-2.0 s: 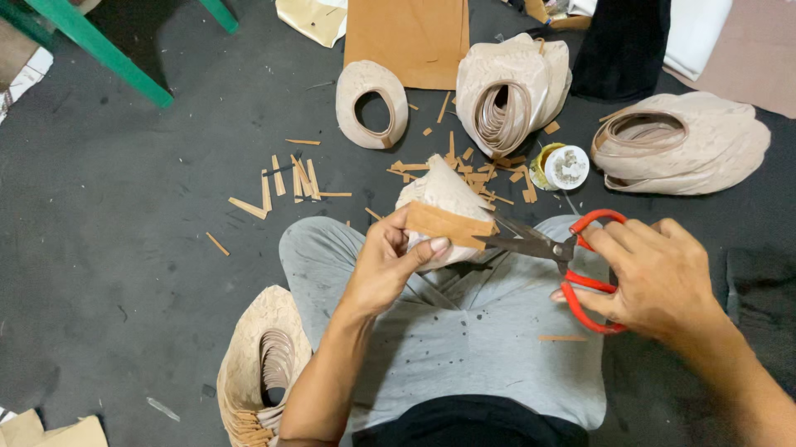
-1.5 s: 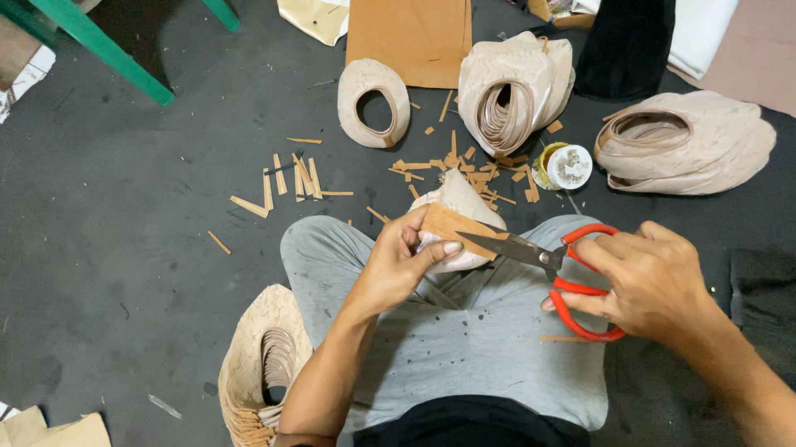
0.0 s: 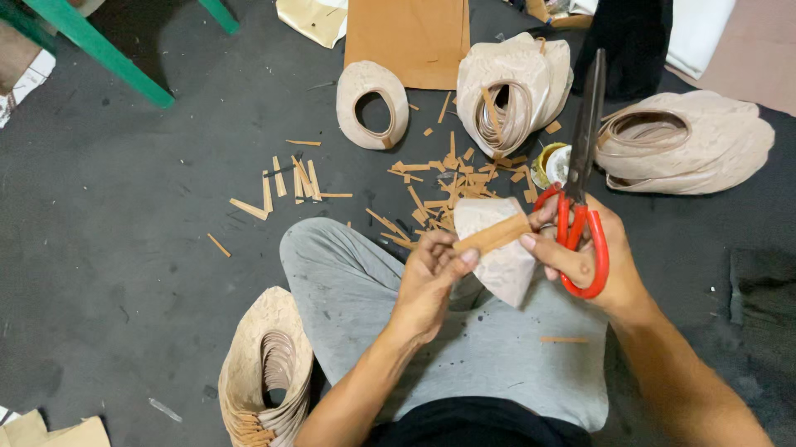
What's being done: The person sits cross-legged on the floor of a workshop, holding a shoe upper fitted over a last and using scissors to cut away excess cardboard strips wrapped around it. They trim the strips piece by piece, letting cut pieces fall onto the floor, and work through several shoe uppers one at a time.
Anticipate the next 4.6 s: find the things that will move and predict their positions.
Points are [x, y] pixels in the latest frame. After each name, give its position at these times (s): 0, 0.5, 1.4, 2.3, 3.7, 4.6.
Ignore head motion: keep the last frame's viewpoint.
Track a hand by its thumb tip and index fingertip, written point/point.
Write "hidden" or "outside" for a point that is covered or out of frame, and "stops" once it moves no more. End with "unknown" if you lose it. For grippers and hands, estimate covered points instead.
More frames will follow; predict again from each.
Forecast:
red-handled scissors: [576, 192] [539, 223] [554, 243] [548, 253] [537, 255] [550, 216]
beige shoe upper with tan strip: [495, 245] [471, 271] [456, 227] [461, 212] [473, 233] [456, 226]
left hand: [470, 250]/[458, 228] [486, 283]/[482, 270] [441, 225]/[448, 211] [454, 249]/[451, 222] [459, 252]/[463, 238] [419, 201]/[432, 204]
right hand: [528, 244]/[542, 223] [528, 257]/[535, 238] [551, 285]/[576, 231] [551, 296]/[577, 239] [545, 294]/[569, 247] [543, 246]/[544, 245]

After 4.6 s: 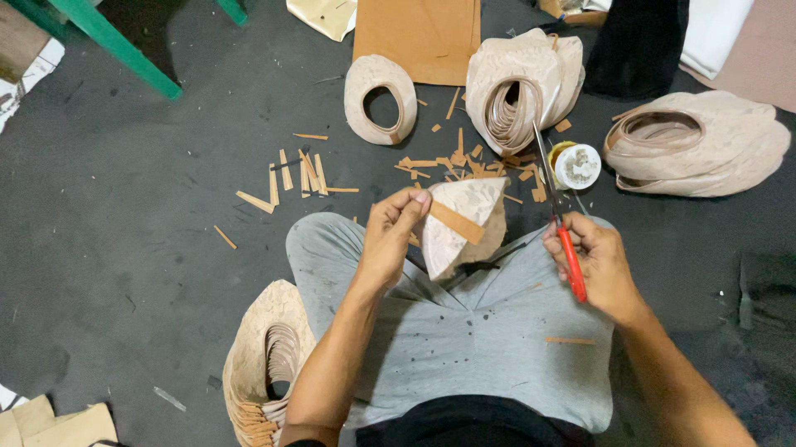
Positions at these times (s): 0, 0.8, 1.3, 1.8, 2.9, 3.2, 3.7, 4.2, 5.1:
red-handled scissors: [557, 216] [528, 229] [510, 237] [508, 235] [572, 252] [576, 250] [554, 253] [540, 247] [562, 246]
beige shoe upper with tan strip: [463, 223] [381, 96] stops
beige shoe upper with tan strip: hidden hidden hidden [251, 346] [413, 313] [439, 210] [445, 208] [441, 217] [459, 197]
left hand: [425, 198]/[439, 201] [390, 132]/[389, 117] [277, 277]/[268, 268] [287, 334]/[264, 335] [423, 327]/[462, 238] [418, 223]/[430, 198] [452, 215]/[439, 185] [461, 224]/[446, 191] [468, 237]/[468, 196]
right hand: [549, 246]/[550, 244] [515, 242]/[524, 249] [501, 251]/[513, 248] [498, 251]/[513, 249] [502, 289]/[524, 266] [540, 279]/[552, 261] [537, 291]/[578, 252] [534, 286]/[566, 256] [557, 290]/[590, 233]

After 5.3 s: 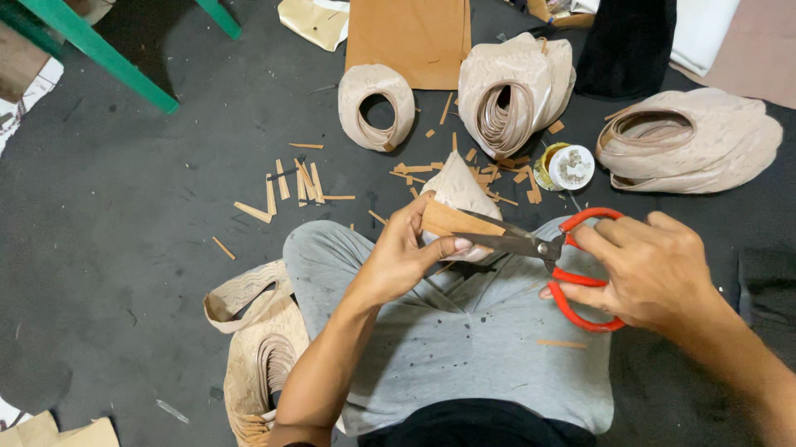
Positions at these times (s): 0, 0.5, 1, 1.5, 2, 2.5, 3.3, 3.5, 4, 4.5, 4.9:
red-handled scissors: [551, 250] [550, 252] [546, 252] [592, 188] [529, 222] [556, 238] [557, 245] [556, 245] [540, 244] [559, 204] [534, 215]
beige shoe upper with tan strip: [459, 209] [445, 204] [448, 205] [493, 220] [484, 279] [450, 200] [463, 215] [462, 215] [476, 225] [449, 221] [364, 79]
left hand: [464, 242]/[465, 205] [469, 240]/[476, 225] [476, 247]/[479, 233] [484, 241]/[474, 213] [493, 282]/[489, 267] [443, 226]/[443, 210] [449, 237]/[454, 218] [450, 233]/[456, 214] [464, 243]/[476, 226] [427, 185]/[437, 190] [393, 137]/[393, 129]
right hand: [554, 294]/[583, 241] [551, 293]/[585, 248] [546, 298]/[579, 253] [540, 238]/[552, 218] [520, 257]/[529, 228] [564, 279]/[580, 225] [568, 289]/[591, 240] [568, 285]/[590, 237] [553, 285]/[572, 237] [549, 229]/[553, 226] [523, 228]/[527, 235]

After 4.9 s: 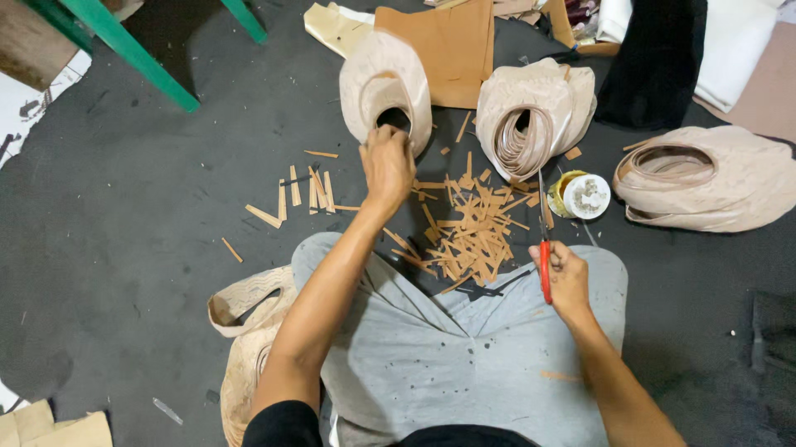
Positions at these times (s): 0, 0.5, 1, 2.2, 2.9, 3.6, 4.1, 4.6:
red-handled scissors: [545, 238] [550, 236] [538, 239] [549, 238] [600, 258] [540, 282] [535, 274] [567, 281]
beige shoe upper with tan strip: [384, 93] [394, 118] stops
beige shoe upper with tan strip: [251, 302] [251, 302] [253, 304] [434, 252] [497, 254] [437, 237] [436, 252] [446, 237]
left hand: [408, 150]/[409, 143] [386, 138]/[373, 123] [299, 297]/[292, 284] [404, 250]/[411, 271] [493, 325]/[492, 272] [448, 245]/[437, 218] [458, 254]/[449, 226] [447, 253]/[448, 229]
right hand: [533, 251]/[536, 258] [537, 251]/[539, 258] [526, 253]/[532, 255] [509, 263]/[533, 254] [544, 267]/[559, 259] [523, 314]/[560, 281] [528, 311]/[563, 287] [555, 326]/[588, 282]

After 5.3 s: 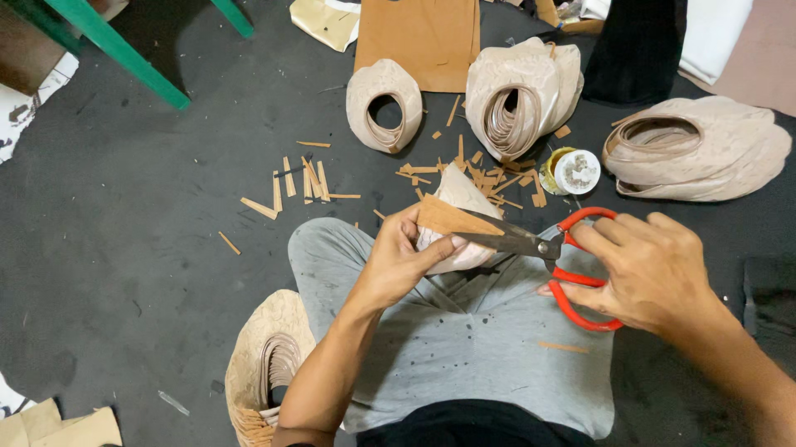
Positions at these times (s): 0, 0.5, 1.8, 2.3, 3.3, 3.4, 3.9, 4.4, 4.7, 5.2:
red-handled scissors: [551, 250] [550, 252] [544, 243] [574, 225] [556, 249] [558, 249] [547, 248] [563, 233] [566, 224] [544, 224]
beige shoe upper with tan strip: [458, 220] [457, 220] [497, 289] [445, 230] [461, 233] [461, 234] [475, 236] [473, 229] [460, 216] [384, 108]
left hand: [462, 241]/[464, 216] [462, 240]/[469, 219] [488, 283]/[482, 232] [447, 222]/[442, 200] [458, 241]/[452, 218] [455, 240]/[452, 218] [461, 236]/[470, 222] [454, 229]/[463, 218] [447, 214]/[452, 202] [393, 154]/[390, 148]
right hand: [544, 292]/[583, 242] [545, 291]/[583, 246] [525, 277]/[529, 256] [558, 266]/[588, 241] [561, 290]/[589, 239] [562, 292]/[590, 242] [546, 293]/[585, 245] [556, 283]/[592, 238] [565, 268]/[590, 225] [538, 244]/[538, 241]

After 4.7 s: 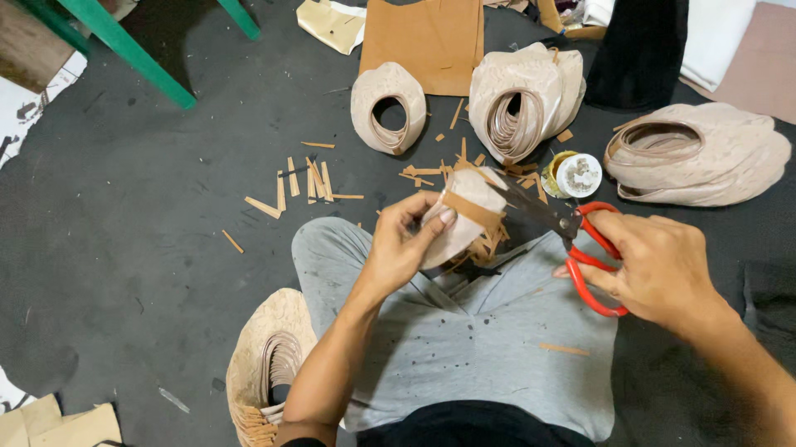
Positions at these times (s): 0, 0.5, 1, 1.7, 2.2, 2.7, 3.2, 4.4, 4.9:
red-handled scissors: [567, 227] [546, 228] [546, 232] [540, 230] [541, 227] [567, 226] [540, 256] [557, 258] [547, 254]
beige shoe upper with tan strip: [463, 217] [388, 111] stops
beige shoe upper with tan strip: [271, 345] [271, 345] [271, 345] [242, 343] [166, 313] [449, 200] [428, 216] [447, 208] [463, 221]
left hand: [450, 215]/[454, 203] [396, 156]/[393, 150] [316, 175]/[309, 159] [244, 345]/[237, 354] [166, 343]/[173, 344] [429, 243]/[456, 223] [448, 232]/[440, 209] [453, 236]/[448, 211] [460, 239]/[459, 203]
right hand: [566, 271]/[591, 228] [539, 248]/[539, 245] [536, 252]/[539, 246] [532, 252]/[538, 244] [525, 248]/[534, 243] [502, 268]/[527, 240] [527, 298]/[557, 258] [548, 305]/[580, 257] [543, 299]/[576, 244]

